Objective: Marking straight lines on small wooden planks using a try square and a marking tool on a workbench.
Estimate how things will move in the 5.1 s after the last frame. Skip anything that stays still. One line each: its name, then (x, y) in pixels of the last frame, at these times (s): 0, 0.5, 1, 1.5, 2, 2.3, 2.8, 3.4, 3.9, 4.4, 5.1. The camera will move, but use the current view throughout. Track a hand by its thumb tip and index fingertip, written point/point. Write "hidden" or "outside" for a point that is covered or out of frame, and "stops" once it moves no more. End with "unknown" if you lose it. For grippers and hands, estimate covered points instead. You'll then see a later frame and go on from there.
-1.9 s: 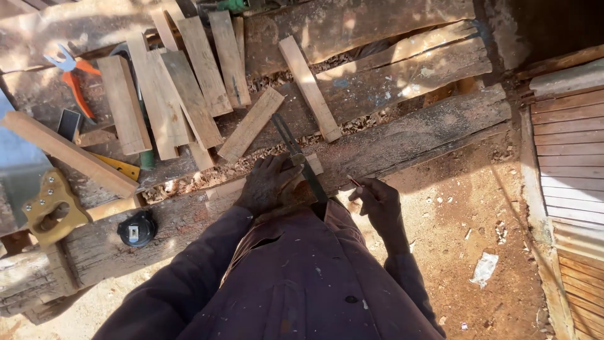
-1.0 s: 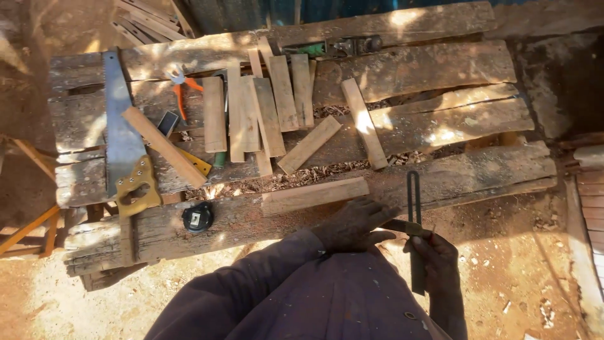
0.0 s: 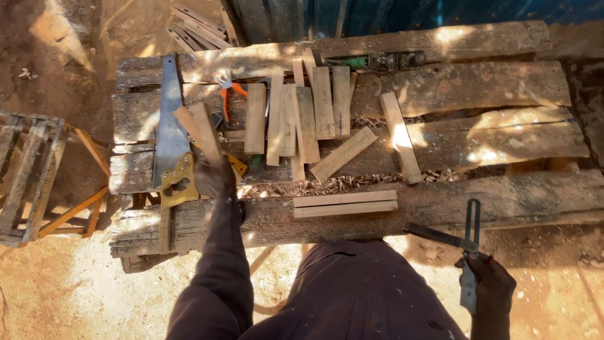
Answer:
sliding bevel try square: (468, 246) (455, 247) (434, 236) (446, 249) (445, 255) (443, 261) (439, 251) (387, 211) (378, 201) stops
red pencil: (488, 260) (478, 259) (476, 249) (464, 253) (463, 262) (462, 269) (456, 255) (405, 219) (385, 204) stops
small pale wooden plank: (345, 209) (345, 209) (345, 209) (349, 208) (344, 210) (345, 220) (351, 212) (357, 200) stops
left hand: (222, 153)/(215, 164) (367, 202)/(363, 189) (422, 245)/(412, 247) (358, 209)/(356, 206) (354, 221)/(348, 206) (354, 233)/(343, 224) (347, 226)/(345, 208) (356, 207)/(353, 188) (376, 219)/(382, 195) (378, 211)/(383, 194) (382, 209)/(382, 193)
right hand: (469, 258)/(463, 257) (458, 256)/(456, 256) (454, 251)/(458, 236) (439, 255)/(440, 256) (442, 264)/(444, 264) (440, 268)/(442, 266) (437, 259)/(438, 259) (387, 216)/(390, 221) (376, 206)/(377, 208) (373, 203)/(373, 204) (372, 203)/(372, 204)

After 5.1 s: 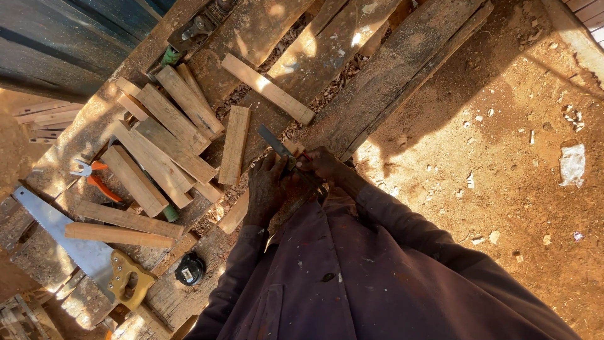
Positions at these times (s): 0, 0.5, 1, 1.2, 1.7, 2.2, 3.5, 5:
sliding bevel try square: (292, 162) (292, 162) (292, 162) (293, 162) (292, 162) (292, 161) (360, 160) (300, 178)
red pencil: (304, 157) (310, 151) hidden hidden hidden (310, 164) (377, 165) (338, 166)
small pale wooden plank: (261, 188) (259, 188) (256, 191) (256, 191) (255, 191) (253, 191) (265, 180) (250, 179)
left hand: (294, 172)/(286, 157) (290, 177)/(287, 156) (289, 178)/(287, 155) (289, 178)/(286, 155) (289, 177)/(286, 155) (292, 180)/(286, 157) (277, 189)/(262, 167) (303, 182)/(303, 176)
right hand: (295, 164)/(297, 164) (309, 149)/(306, 153) (293, 145)/(289, 149) (297, 148)/(295, 154) (299, 151)/(298, 155) (304, 169)/(309, 172) (364, 173)/(368, 176) (320, 175)/(320, 167)

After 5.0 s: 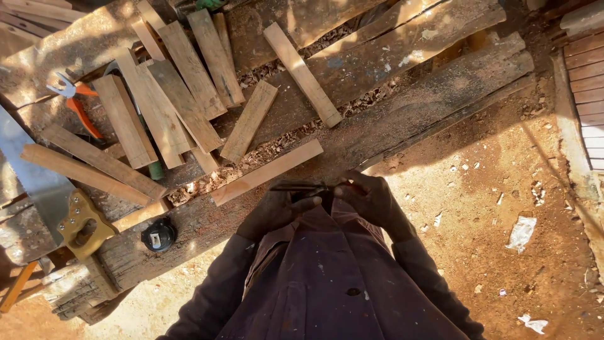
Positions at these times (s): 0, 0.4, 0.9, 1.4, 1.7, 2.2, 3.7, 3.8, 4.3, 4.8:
sliding bevel try square: (316, 187) (293, 154) (296, 140) (298, 141) (297, 141) (297, 142) (297, 141) (298, 141) (296, 134) (297, 134)
red pencil: (357, 187) (323, 172) (326, 161) (330, 159) (330, 160) (330, 161) (330, 160) (330, 159) (321, 136) (315, 140)
small pale wooden plank: (267, 173) (265, 160) (260, 148) (262, 149) (262, 147) (261, 147) (262, 148) (263, 149) (263, 155) (263, 160)
left hand: (322, 195)/(321, 187) (294, 162)/(286, 148) (298, 151)/(290, 128) (293, 151)/(298, 136) (289, 148)/(297, 135) (288, 146)/(297, 135) (291, 144)/(298, 135) (292, 145)/(298, 135) (295, 151)/(299, 137) (297, 155)/(299, 139)
right hand: (336, 190)/(338, 181) (311, 178)/(320, 186) (313, 164)/(323, 175) (317, 162)/(322, 172) (318, 164)/(321, 172) (318, 165)/(319, 173) (319, 162)/(319, 170) (318, 161)/(318, 169) (323, 138)/(316, 134) (319, 136)/(311, 134)

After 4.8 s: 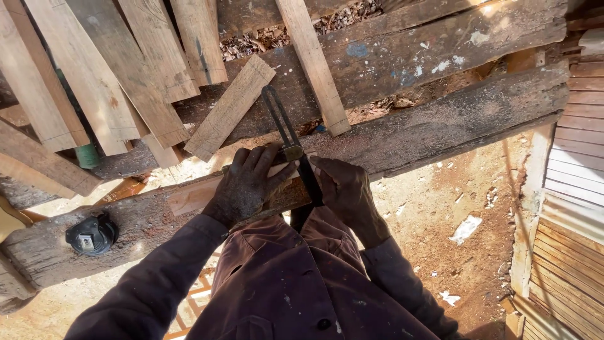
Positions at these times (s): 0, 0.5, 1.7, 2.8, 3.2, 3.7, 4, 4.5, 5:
sliding bevel try square: (293, 151) (292, 151) (355, 234) (395, 269) (380, 236) (328, 203) (300, 182) (291, 173) (293, 172)
red pencil: (316, 168) hidden (415, 243) (421, 271) (406, 241) (353, 200) (320, 180) (309, 169) (311, 171)
small pale wooden plank: (243, 184) (243, 182) (236, 225) (199, 232) (252, 178) (247, 189) (247, 199) (242, 186) (243, 186)
left hand: (288, 178)/(295, 160) (289, 181)/(293, 162) (330, 243)/(345, 219) (212, 240)/(210, 215) (263, 202)/(260, 176) (283, 199)/(274, 167) (296, 217)/(280, 173) (288, 196)/(294, 171) (287, 194)/(293, 170)
right hand: (323, 165)/(312, 158) (335, 187)/(323, 183) (384, 252)/(396, 232) (391, 264)/(397, 263) (377, 238)/(382, 235) (329, 206)/(338, 197) (297, 185)/(305, 175) (282, 171)/(290, 163) (285, 170)/(292, 164)

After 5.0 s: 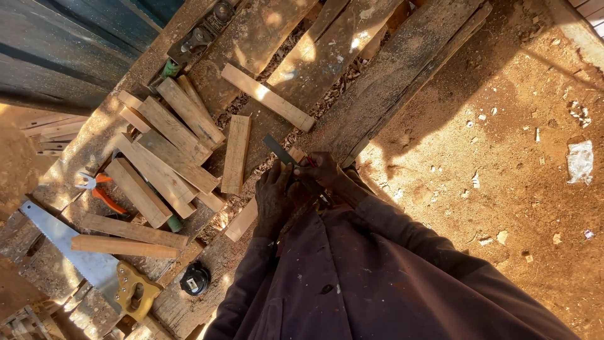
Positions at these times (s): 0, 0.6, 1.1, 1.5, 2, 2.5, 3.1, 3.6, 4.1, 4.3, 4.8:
sliding bevel try square: (294, 168) (295, 167) (294, 167) (294, 167) (294, 167) (294, 167) (294, 168) (301, 165) (292, 169) (321, 164) (375, 160)
red pencil: (310, 161) (310, 161) (310, 162) (310, 161) (313, 150) hidden hidden hidden hidden hidden (394, 167)
left hand: (297, 184)/(290, 165) (297, 184)/(292, 165) (299, 181)/(290, 164) (298, 181)/(291, 163) (298, 182)/(293, 163) (297, 182)/(292, 162) (296, 181)/(290, 161) (304, 184)/(295, 160) (303, 187)/(296, 169) (281, 183)/(273, 173) (275, 201)/(259, 182)
right hand: (289, 170)/(295, 165) (290, 170)/(297, 165) (293, 171)/(299, 165) (292, 171)/(299, 165) (311, 153)/(310, 151) (293, 154)/(297, 160) (301, 156)/(303, 161) (317, 151)/(320, 155) (310, 154)/(303, 150) (330, 174)/(332, 178) (379, 176)/(385, 181)

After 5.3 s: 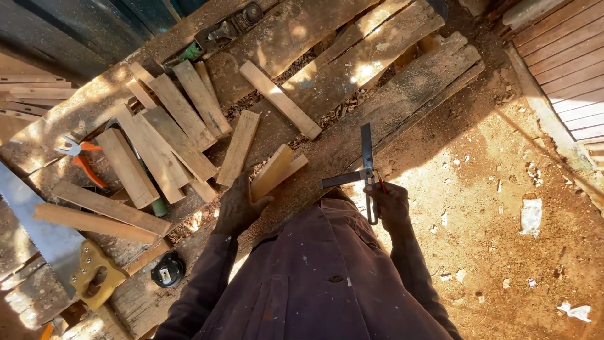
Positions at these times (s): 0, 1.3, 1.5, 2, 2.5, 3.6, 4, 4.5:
sliding bevel try square: (366, 174) (293, 164) (281, 174) (282, 156) (282, 153) (279, 148) stops
red pencil: (381, 183) (328, 165) (323, 184) (312, 169) (315, 164) (304, 147) hidden hidden
small pale wooden plank: (261, 184) (254, 182) (254, 182) (252, 179) (251, 176) (253, 176) (253, 180) (255, 181)
left hand: (274, 200)/(255, 173) (291, 175)/(293, 164) (284, 178)/(282, 175) (284, 170)/(267, 141) (278, 167)/(280, 148) (277, 167)/(283, 149) (280, 166)/(284, 149) (282, 169)/(285, 151)
right hand: (366, 189)/(370, 196) (308, 168)/(311, 162) (314, 187)/(317, 191) (304, 174)/(305, 180) (309, 172)/(309, 176) (307, 148)/(303, 147) (298, 152)/(292, 152) (302, 153)/(297, 154)

